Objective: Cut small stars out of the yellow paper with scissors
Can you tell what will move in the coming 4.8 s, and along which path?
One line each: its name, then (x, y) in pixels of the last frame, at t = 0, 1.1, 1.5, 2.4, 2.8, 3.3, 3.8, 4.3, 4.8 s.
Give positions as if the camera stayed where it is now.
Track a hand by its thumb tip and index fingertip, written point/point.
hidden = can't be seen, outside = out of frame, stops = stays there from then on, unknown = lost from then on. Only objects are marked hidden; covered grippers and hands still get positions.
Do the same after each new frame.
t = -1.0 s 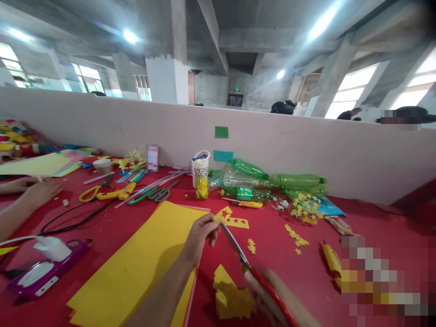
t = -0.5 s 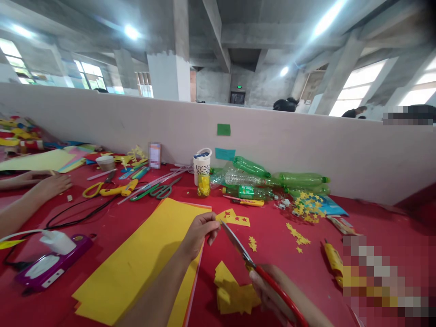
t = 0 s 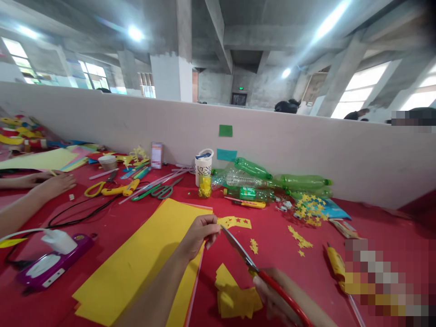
yellow paper strip with star cutouts: (226, 222) (227, 217) (227, 216) (225, 213) (226, 214) (226, 217) (223, 220) (222, 211) (224, 213)
right hand: (251, 277)/(262, 296) (252, 274)/(257, 291) (252, 272)/(255, 289) (246, 272)/(248, 293) (246, 270)/(259, 293) (245, 270)/(257, 292) (247, 270)/(254, 292) (243, 271)/(256, 290) (246, 273)/(258, 296)

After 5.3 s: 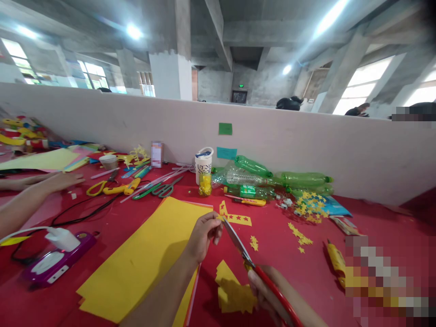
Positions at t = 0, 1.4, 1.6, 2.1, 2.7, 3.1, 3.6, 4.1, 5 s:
red-handled scissors: (249, 263) (250, 261) (251, 262) (250, 261) (249, 260) (249, 260) (249, 261) (271, 236) (293, 238)
yellow paper strip with star cutouts: (223, 211) (223, 212) (223, 212) (223, 215) (229, 218) (230, 218) (233, 218) (251, 243) (266, 241)
left hand: (220, 221)/(219, 228) (220, 221)/(218, 229) (220, 221)/(219, 229) (222, 221)/(221, 231) (224, 222)/(222, 234) (223, 222)/(223, 235) (223, 221)/(222, 235) (247, 241)/(245, 254) (266, 236)/(268, 238)
right hand: (251, 270)/(251, 288) (254, 273)/(252, 286) (255, 278)/(252, 288) (255, 271)/(251, 283) (254, 273)/(251, 284) (253, 272)/(247, 277) (251, 278)/(248, 278) (263, 243)/(270, 264) (276, 239)/(280, 254)

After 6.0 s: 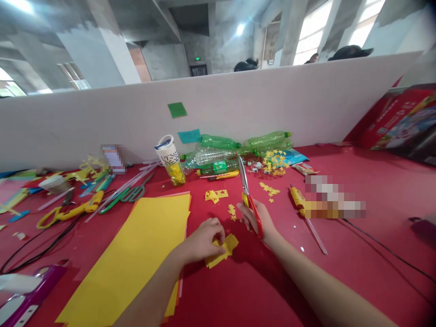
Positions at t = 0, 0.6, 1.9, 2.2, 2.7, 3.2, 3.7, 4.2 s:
red-handled scissors: (247, 197) (236, 205) (235, 206) (230, 217) (232, 216) (228, 233) (224, 232) (223, 232)
yellow paper strip: (217, 249) (220, 246) (221, 231) (228, 231) (206, 214) stops
left hand: (226, 253)/(224, 245) (215, 248)/(219, 239) (206, 217)/(225, 219) (228, 236)/(227, 242) (205, 210)/(205, 214) (196, 208)/(195, 218) (197, 208)/(197, 218) (197, 208)/(199, 218)
right hand: (238, 204)/(245, 211) (226, 212)/(235, 218) (233, 222)/(238, 225) (229, 232)/(234, 234) (229, 233)/(241, 235) (225, 247)/(237, 252) (218, 247)/(235, 254) (218, 242)/(234, 256)

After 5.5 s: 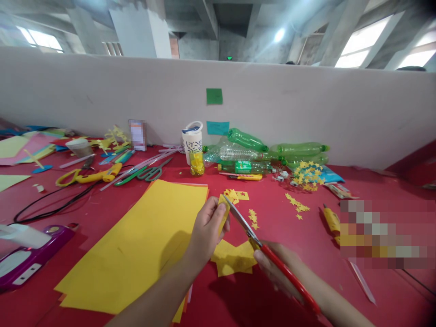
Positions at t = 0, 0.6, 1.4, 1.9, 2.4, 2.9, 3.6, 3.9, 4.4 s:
yellow paper strip: (223, 213) (227, 222) (234, 222) (232, 224) (224, 214) (219, 197) (211, 214) (202, 210) (205, 204)
left hand: (227, 204)/(224, 216) (228, 206)/(222, 219) (228, 207)/(228, 219) (226, 208)/(226, 219) (222, 203)/(226, 207) (215, 201)/(231, 211) (233, 211)/(232, 232) (218, 202)/(224, 217) (217, 201)/(222, 217)
right hand: (252, 250)/(266, 268) (252, 253)/(264, 269) (250, 251)/(265, 270) (251, 251)/(265, 268) (260, 241)/(269, 266) (254, 242)/(264, 268) (246, 254)/(259, 271) (244, 257)/(261, 274) (250, 257)/(264, 276)

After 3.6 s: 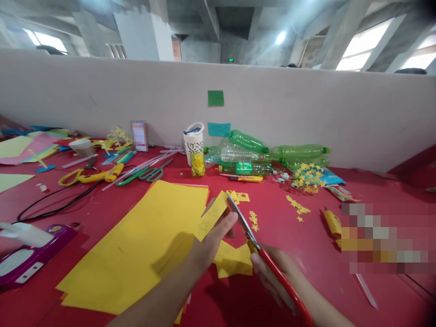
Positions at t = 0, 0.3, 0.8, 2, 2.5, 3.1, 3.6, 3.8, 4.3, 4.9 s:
yellow paper strip: (212, 215) (203, 211) (205, 205) (207, 201) (207, 200) (209, 219) stops
left hand: (234, 212)/(233, 234) (218, 203)/(225, 218) (217, 203)/(222, 218) (217, 203)/(218, 218) (215, 201)/(218, 218) (223, 209)/(227, 232) stops
right hand: (246, 256)/(259, 273) (244, 259)/(261, 276) (250, 258)/(264, 279) (251, 259)/(268, 276) (251, 258)/(266, 275) (249, 260)/(259, 279) (251, 259)/(256, 279) (250, 259)/(254, 281) (246, 258)/(256, 279) (247, 256)/(259, 277)

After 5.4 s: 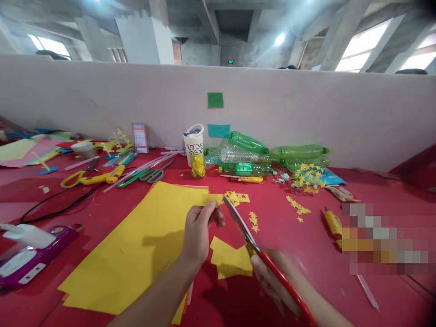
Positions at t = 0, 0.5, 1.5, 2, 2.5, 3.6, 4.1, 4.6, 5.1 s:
yellow paper strip: (208, 200) (202, 209) (204, 218) (207, 212) (203, 218) (206, 220) (207, 204) (204, 190) (212, 183)
left hand: (215, 202)/(220, 216) (218, 204)/(223, 215) (219, 208)/(227, 221) (221, 208)/(226, 218) (221, 208)/(226, 221) (223, 209)/(230, 223) (220, 206)/(225, 218) (218, 203)/(220, 212) (215, 201)/(217, 212)
right hand: (246, 254)/(264, 275) (245, 252)/(261, 274) (245, 257)/(256, 277) (246, 255)/(257, 276) (245, 255)/(256, 278) (243, 256)/(254, 278) (243, 256)/(258, 275) (245, 253)/(258, 274) (249, 259)/(262, 281)

